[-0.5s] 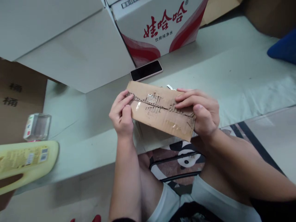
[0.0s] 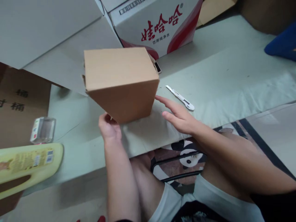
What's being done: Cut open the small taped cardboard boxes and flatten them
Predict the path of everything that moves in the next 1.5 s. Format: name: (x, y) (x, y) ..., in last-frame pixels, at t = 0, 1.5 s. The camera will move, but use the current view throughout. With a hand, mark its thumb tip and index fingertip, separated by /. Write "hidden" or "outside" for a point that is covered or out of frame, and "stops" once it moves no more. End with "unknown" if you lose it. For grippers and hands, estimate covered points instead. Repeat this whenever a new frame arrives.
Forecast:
small brown cardboard box: (122, 83) (140, 115)
left hand: (105, 111)/(112, 113) (110, 109)/(106, 104)
right hand: (161, 113)/(151, 99) (181, 102)/(181, 86)

